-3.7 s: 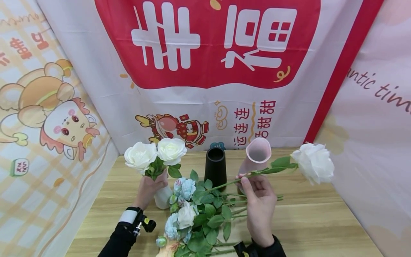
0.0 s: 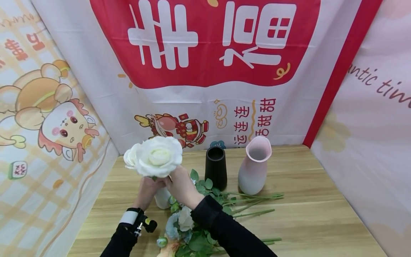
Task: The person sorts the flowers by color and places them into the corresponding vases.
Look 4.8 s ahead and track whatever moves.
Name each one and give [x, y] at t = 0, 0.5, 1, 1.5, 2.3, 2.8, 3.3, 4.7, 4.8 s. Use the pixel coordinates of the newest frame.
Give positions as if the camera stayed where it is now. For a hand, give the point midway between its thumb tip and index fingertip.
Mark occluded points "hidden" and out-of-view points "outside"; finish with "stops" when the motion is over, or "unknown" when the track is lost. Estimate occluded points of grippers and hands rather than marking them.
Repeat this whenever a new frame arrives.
white rose: [186, 218] [186, 218] [186, 218] [186, 218] [192, 220] [189, 231] [189, 229] [200, 175] [205, 169]
right hand: [160, 169] [188, 189] [220, 201] [237, 212] [236, 217] [232, 215] [233, 211] [236, 187] [235, 187]

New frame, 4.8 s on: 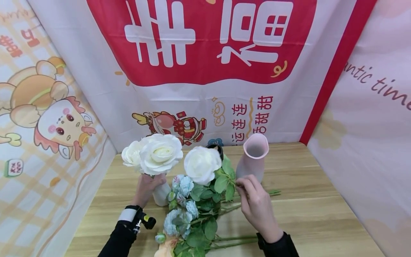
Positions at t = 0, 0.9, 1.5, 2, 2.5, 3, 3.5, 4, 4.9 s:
white rose: [203, 166] [242, 139] [267, 128] [272, 147] [238, 145] [211, 143] [183, 156] [167, 156] [177, 153]
right hand: [233, 184] [230, 178] [226, 165] [205, 157] unknown

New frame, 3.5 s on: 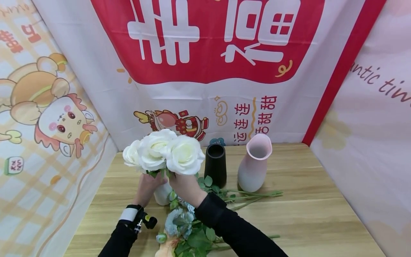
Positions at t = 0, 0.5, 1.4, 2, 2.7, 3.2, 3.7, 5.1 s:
white rose: [185, 156] [169, 156] [180, 153] stops
light blue flower sprig: [189, 187] [189, 187] [189, 187] [189, 187] [189, 187] [189, 187] [189, 187] [206, 196]
left hand: [161, 169] [159, 170] [162, 170] [163, 168] [166, 188] [187, 182] [199, 160] [212, 156]
right hand: [164, 164] [158, 165] [191, 185] [229, 210] [237, 212] [239, 213] [243, 205] [229, 200]

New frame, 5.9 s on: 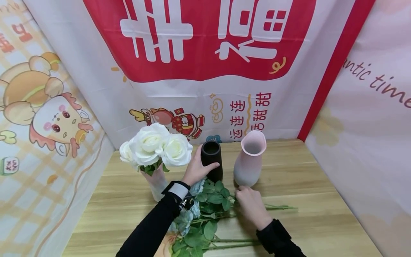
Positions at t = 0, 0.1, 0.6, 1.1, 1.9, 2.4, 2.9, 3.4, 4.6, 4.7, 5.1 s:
light blue flower sprig: [202, 190] [203, 189] [221, 192] [235, 193] [240, 162] [249, 146] [274, 126] [321, 124] [315, 133] [309, 130] [283, 118]
right hand: [239, 197] [241, 196] [264, 189] [278, 185] [273, 181] [263, 176] [255, 169] [269, 154] [255, 143] [250, 141] [231, 139]

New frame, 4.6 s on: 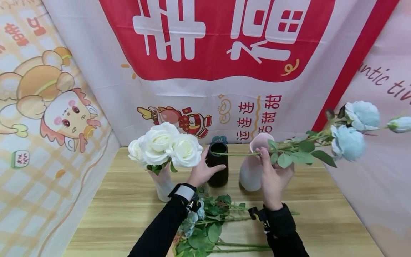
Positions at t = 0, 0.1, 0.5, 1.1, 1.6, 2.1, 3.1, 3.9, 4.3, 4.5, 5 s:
light blue flower sprig: [333, 139] [327, 136] [298, 121] [249, 113] [218, 115] [185, 121] stops
right hand: [267, 146] [262, 144] [242, 141] [222, 138] [214, 147] [217, 151] [233, 200] [248, 209] [247, 211] [247, 212] [251, 213]

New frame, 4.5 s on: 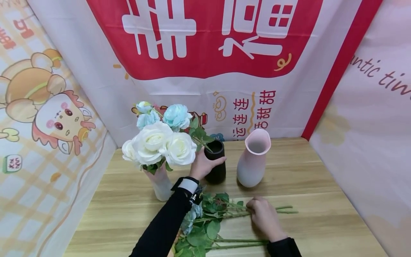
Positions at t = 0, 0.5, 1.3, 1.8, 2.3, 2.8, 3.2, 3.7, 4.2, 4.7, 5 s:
light blue flower sprig: [202, 206] [202, 206] [201, 206] [202, 205] [212, 197] [222, 192] [230, 189] [229, 187] [235, 171] [237, 157] [243, 151]
right hand: [244, 208] [248, 209] [245, 208] [249, 210] [258, 202] [274, 196] [285, 195] [285, 194] [287, 191] [287, 187] [287, 183]

